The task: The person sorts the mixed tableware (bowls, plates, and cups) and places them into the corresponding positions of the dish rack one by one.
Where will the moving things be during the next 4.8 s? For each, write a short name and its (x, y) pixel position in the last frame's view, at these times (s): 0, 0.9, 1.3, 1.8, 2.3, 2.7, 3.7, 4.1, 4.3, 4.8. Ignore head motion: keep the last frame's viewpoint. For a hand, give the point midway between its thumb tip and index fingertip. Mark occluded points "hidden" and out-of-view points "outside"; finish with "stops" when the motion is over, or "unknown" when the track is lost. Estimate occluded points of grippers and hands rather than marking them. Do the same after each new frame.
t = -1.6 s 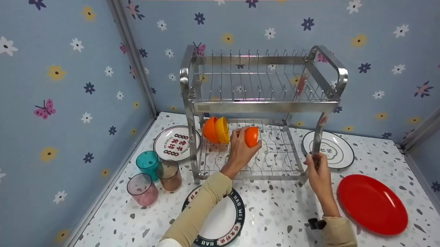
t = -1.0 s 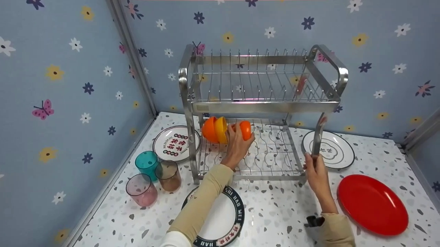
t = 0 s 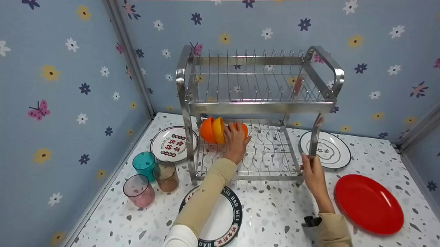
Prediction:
small orange bowl: (240, 132) (235, 125) (234, 123) (231, 123) (229, 123) (226, 123) (229, 132) stops
left hand: (240, 127) (235, 122) (232, 123) (225, 123) (231, 122) (237, 124) (238, 146) (230, 153) (224, 156) (205, 161)

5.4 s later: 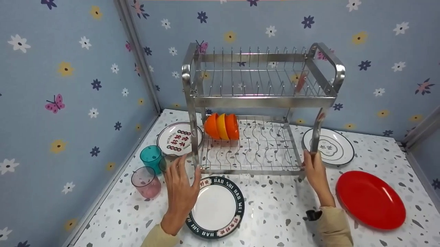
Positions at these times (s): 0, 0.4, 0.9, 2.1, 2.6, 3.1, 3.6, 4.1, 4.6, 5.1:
pink translucent cup: (146, 183) (146, 183) hidden (145, 180) (145, 181) (147, 183) (154, 181) (176, 178) (210, 180) (232, 182)
left hand: (188, 158) (168, 160) (151, 163) (142, 174) (144, 175) (148, 173) (156, 171) (178, 170) (212, 173) (234, 177)
right hand: (301, 151) (301, 152) (301, 151) (300, 152) (301, 152) (300, 152) (304, 149) (312, 144) (302, 145) (294, 146)

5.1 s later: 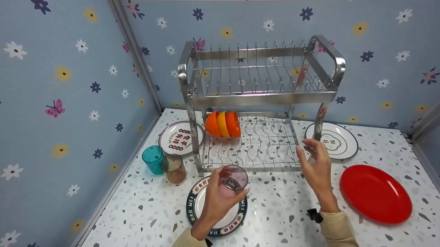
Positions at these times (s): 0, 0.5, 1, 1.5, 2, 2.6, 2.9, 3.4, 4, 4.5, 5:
pink translucent cup: (232, 181) (250, 182) (259, 183) (264, 183) (264, 180) (262, 178) (262, 181) (262, 174) (265, 170) (261, 165) (274, 152)
left hand: (235, 175) (252, 176) (261, 178) (266, 181) (262, 174) (254, 161) (256, 157) (265, 159) (272, 163) (254, 158) (214, 158)
right hand: (295, 142) (283, 145) (271, 149) (257, 158) (257, 161) (258, 165) (255, 172) (251, 173) (252, 166) (253, 161) (268, 148)

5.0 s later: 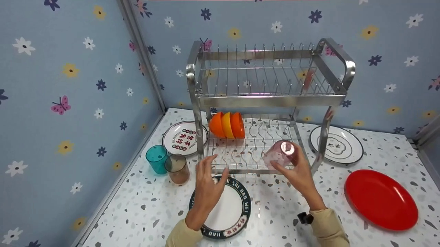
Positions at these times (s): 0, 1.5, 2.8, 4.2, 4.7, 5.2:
pink translucent cup: (280, 155) (289, 153) stops
brown translucent cup: (177, 169) (177, 169) (175, 171) (197, 172) (215, 174) (231, 178)
left hand: (219, 159) (174, 164) (174, 165) (194, 168) (215, 171) (226, 176)
right hand: (273, 150) (282, 148) (285, 148) (283, 142) (276, 146) (265, 155)

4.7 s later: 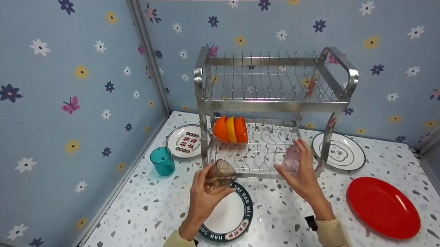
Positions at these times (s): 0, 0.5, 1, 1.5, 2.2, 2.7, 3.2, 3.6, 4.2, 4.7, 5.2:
brown translucent cup: (220, 176) (235, 180) (244, 181) (253, 183) (257, 184) (261, 183) (258, 175) (262, 166) (266, 157) stops
left hand: (219, 174) (229, 179) (240, 179) (249, 181) (259, 180) (265, 175) (259, 168) (233, 161) (194, 162) (177, 162) (161, 162)
right hand: (280, 150) (269, 159) (260, 167) (251, 175) (248, 181) (248, 178) (245, 173) (251, 160) (257, 150) stops

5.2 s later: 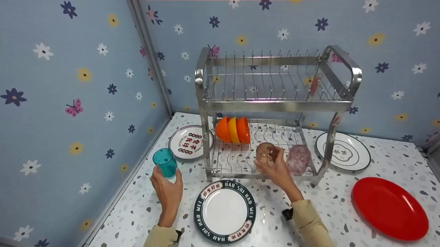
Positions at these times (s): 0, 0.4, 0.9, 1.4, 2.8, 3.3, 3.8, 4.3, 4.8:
teal translucent cup: (165, 163) (165, 163) (165, 163) (164, 162) (168, 165) (178, 172) (200, 177) (221, 180) (234, 183)
left hand: (163, 163) (162, 165) (160, 164) (160, 160) (166, 162) (178, 168) (199, 172) (217, 176) (227, 179)
right hand: (258, 151) (259, 152) (258, 152) (260, 150) (261, 148) (261, 150) (257, 157) (251, 166) (247, 172)

